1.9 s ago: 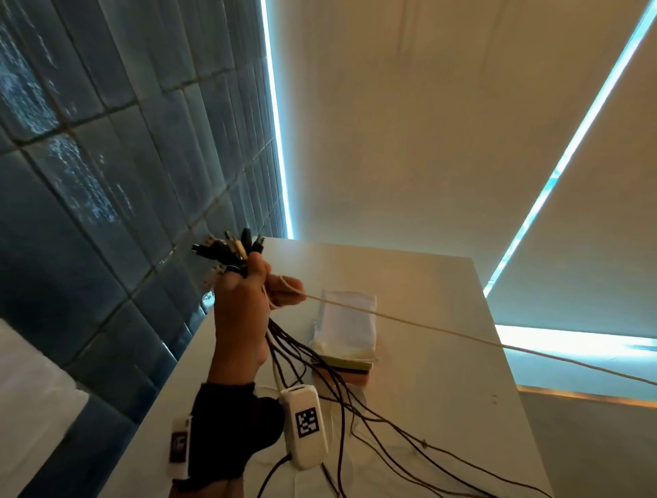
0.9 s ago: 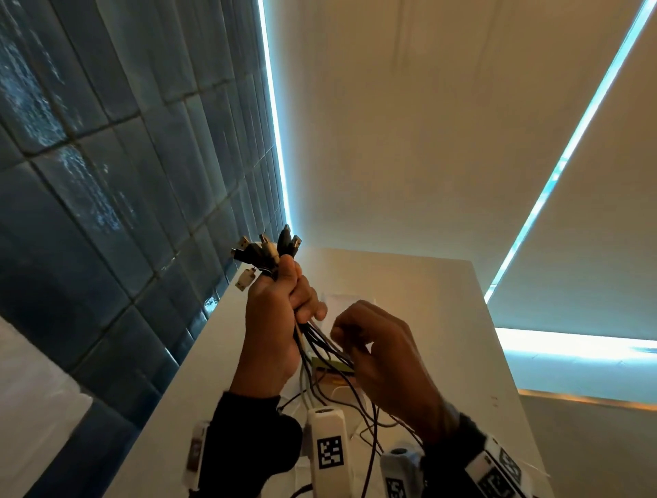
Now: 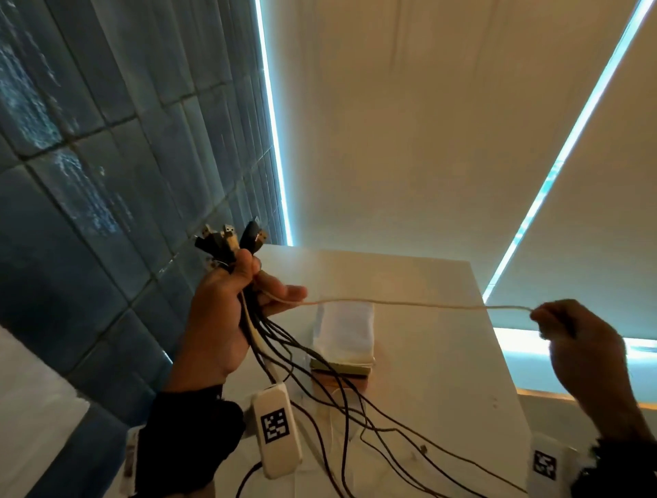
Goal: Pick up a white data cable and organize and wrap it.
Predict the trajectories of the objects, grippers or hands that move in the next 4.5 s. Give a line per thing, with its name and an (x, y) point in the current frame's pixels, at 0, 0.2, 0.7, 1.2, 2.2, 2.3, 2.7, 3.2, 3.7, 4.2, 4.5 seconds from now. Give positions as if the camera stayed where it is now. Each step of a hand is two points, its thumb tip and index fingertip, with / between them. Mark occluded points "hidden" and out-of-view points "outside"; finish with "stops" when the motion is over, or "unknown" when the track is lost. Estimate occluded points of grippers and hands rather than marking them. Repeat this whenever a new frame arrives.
bundle of black and white cables: (259, 323) (307, 326) (317, 311) (277, 329) (236, 359) (252, 354) (285, 337) (284, 319) (296, 315) (308, 323) (296, 337)
white USB data cable: hidden hidden outside outside (305, 375) (302, 362) (307, 327) (337, 353) (383, 388) hidden hidden
left hand: (250, 251)/(265, 267) (291, 238)/(301, 264) (279, 210)/(283, 237) (236, 224)/(241, 246) (230, 276)/(230, 298) (256, 274)/(248, 298) (284, 251)/(297, 271) (256, 219)/(275, 260) (277, 210)/(286, 240) (274, 213)/(283, 240) (273, 230)/(279, 252)
right hand: (534, 317)/(527, 323) (450, 367)/(439, 369) (402, 357)/(412, 393) (448, 457)/outside (306, 333)/(304, 326) (308, 302)/(303, 301) (307, 287)/(306, 298) (346, 335)/(349, 356) (390, 389)/(389, 398) (390, 366)/(390, 405) (412, 453)/(430, 496)

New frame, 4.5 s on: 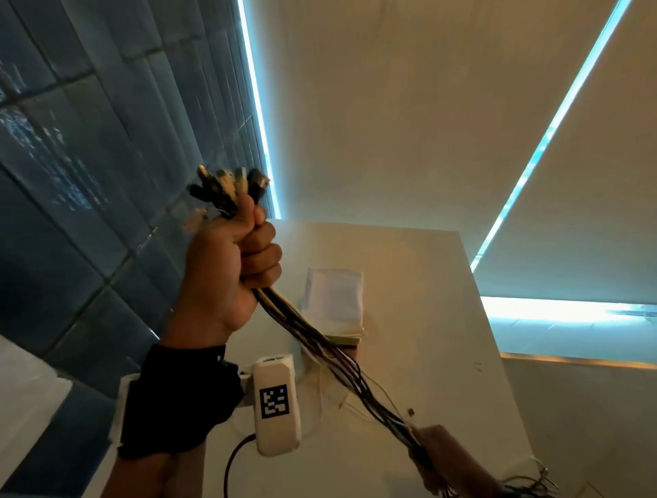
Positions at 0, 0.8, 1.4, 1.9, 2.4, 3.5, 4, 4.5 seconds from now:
bundle of black and white cables: (281, 311) (295, 326) (306, 320) (292, 291) (264, 268) (345, 251) (314, 257) (367, 270)
white USB data cable: (326, 398) (379, 359) (344, 307) (359, 329) (399, 364) hidden hidden hidden
left hand: (249, 197)/(256, 220) (297, 232)/(296, 257) (318, 232)/(327, 249) (275, 196)/(291, 229) (205, 131)/(229, 180) (334, 129)/(337, 149) unknown
right hand: (400, 417)/(416, 455) (386, 338)/(387, 340) (339, 284)/(335, 294) (367, 303)/(364, 326) (465, 373)/(490, 411) (369, 286)/(376, 318) (612, 457)/(577, 480) (545, 285)/(476, 272)

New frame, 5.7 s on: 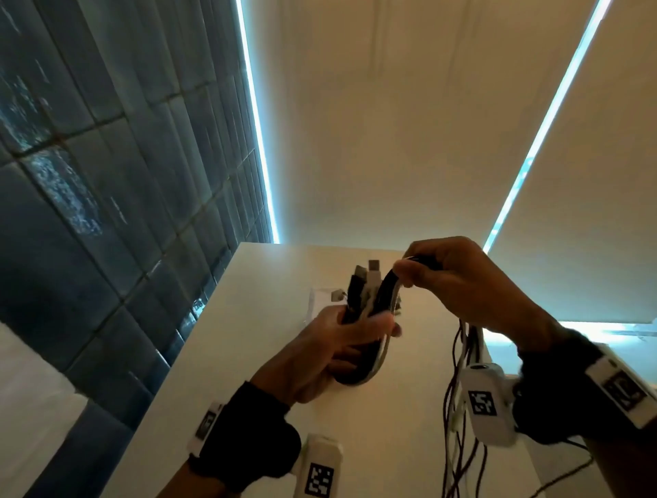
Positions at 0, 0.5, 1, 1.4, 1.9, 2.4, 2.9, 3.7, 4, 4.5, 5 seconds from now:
bundle of black and white cables: (370, 323) (367, 331) (346, 303) (346, 289) (326, 300) (319, 297) (296, 298) (335, 339) (333, 337) (326, 316) (329, 310)
left hand: (397, 327)/(394, 328) (395, 337)/(394, 357) (360, 313)/(335, 329) (378, 275)/(352, 318) (328, 252)/(340, 283) (342, 252)/(323, 278) (305, 238)/(293, 272) (371, 344)/(378, 332) (366, 349)/(373, 336) (364, 305)/(348, 323) (360, 280)/(352, 315)
right hand: (393, 263)/(400, 284) (381, 273)/(386, 293) (435, 291)/(420, 321) (384, 290)/(376, 291) (335, 333)/(342, 317) (382, 295)/(345, 315) (344, 335)/(341, 380) (373, 338)/(381, 332) (357, 318)/(368, 306) (363, 291)/(374, 310) (378, 282)/(362, 285)

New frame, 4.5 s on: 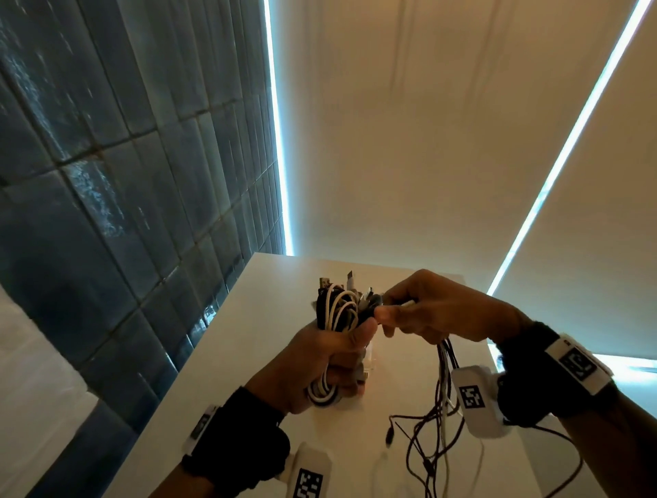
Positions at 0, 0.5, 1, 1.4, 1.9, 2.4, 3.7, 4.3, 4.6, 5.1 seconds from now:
bundle of black and white cables: (337, 334) (340, 328) (347, 325) (303, 302) (316, 308) (321, 340) (334, 341) (321, 327) (327, 324) (299, 295)
left hand: (375, 325)/(358, 342) (372, 300)/(362, 334) (377, 310)/(383, 323) (320, 277)/(314, 270) (318, 255)/(318, 278) (356, 332)/(329, 346) (374, 342)/(356, 346) (351, 308)/(333, 323) (344, 288)/(363, 310) (319, 270)/(308, 284)
right hand: (375, 311)/(384, 331) (389, 303)/(374, 305) (359, 337)/(357, 283) (357, 341)/(348, 351) (340, 359)/(335, 398) (395, 368)/(418, 384) (376, 299)/(387, 319) (398, 299)/(384, 297) (336, 314)/(325, 307) (328, 339)/(323, 329)

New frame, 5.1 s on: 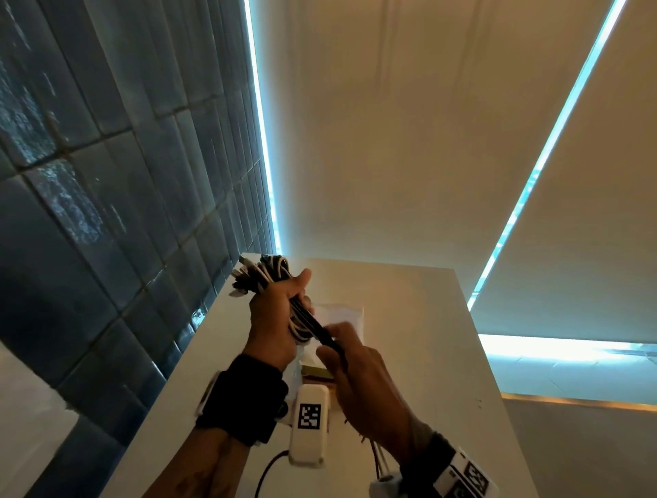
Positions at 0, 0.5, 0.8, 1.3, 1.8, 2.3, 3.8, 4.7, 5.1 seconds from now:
bundle of black and white cables: (287, 300) (294, 293) (311, 298) (302, 328) (306, 351) (298, 360) (243, 292) (303, 336) (305, 348)
left hand: (308, 273)/(297, 288) (320, 276)/(303, 278) (324, 266)/(329, 274) (329, 331)/(327, 319) (332, 353)/(357, 351) (327, 376)/(338, 361) (268, 278)/(249, 280) (334, 333)/(332, 320) (338, 347)/(348, 336)
right hand: (318, 346)/(314, 335) (313, 348)/(304, 371) (304, 366)/(303, 389) (335, 381)/(336, 398) (334, 369)/(342, 338) (382, 316)/(394, 340) (338, 413)/(327, 418) (343, 365)/(364, 381) (355, 326)/(359, 331)

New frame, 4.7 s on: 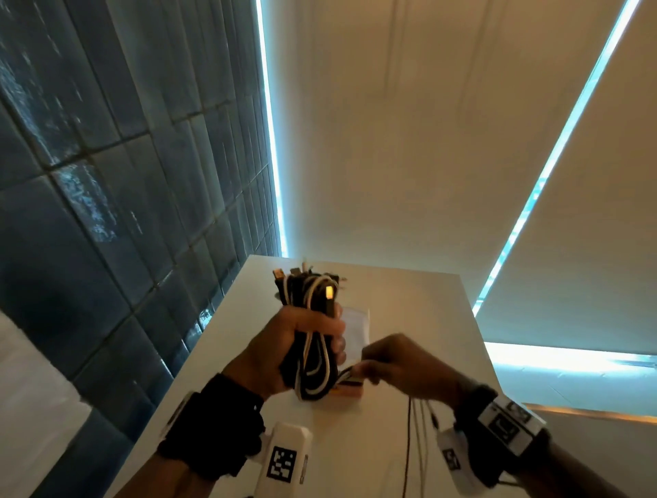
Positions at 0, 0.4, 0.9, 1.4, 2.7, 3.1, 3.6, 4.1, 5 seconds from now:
bundle of black and white cables: (312, 334) (315, 345) (320, 354) (294, 354) (268, 292) (270, 287) (298, 325) (308, 345) (304, 335)
left hand: (344, 331)/(342, 318) (347, 345)/(357, 334) (354, 363)/(359, 352) (323, 369)/(325, 358) (293, 275)/(277, 280) (292, 271)/(282, 273) (326, 320)/(325, 306) (336, 354)/(348, 342) (324, 322)/(331, 319)
right hand: (351, 364)/(370, 380) (363, 326)/(367, 330) (369, 333)/(395, 348) (392, 334)/(414, 366) (308, 329)/(305, 329) (336, 324)/(317, 351) (332, 353)/(336, 367) (339, 323)/(346, 314) (323, 314)/(318, 319)

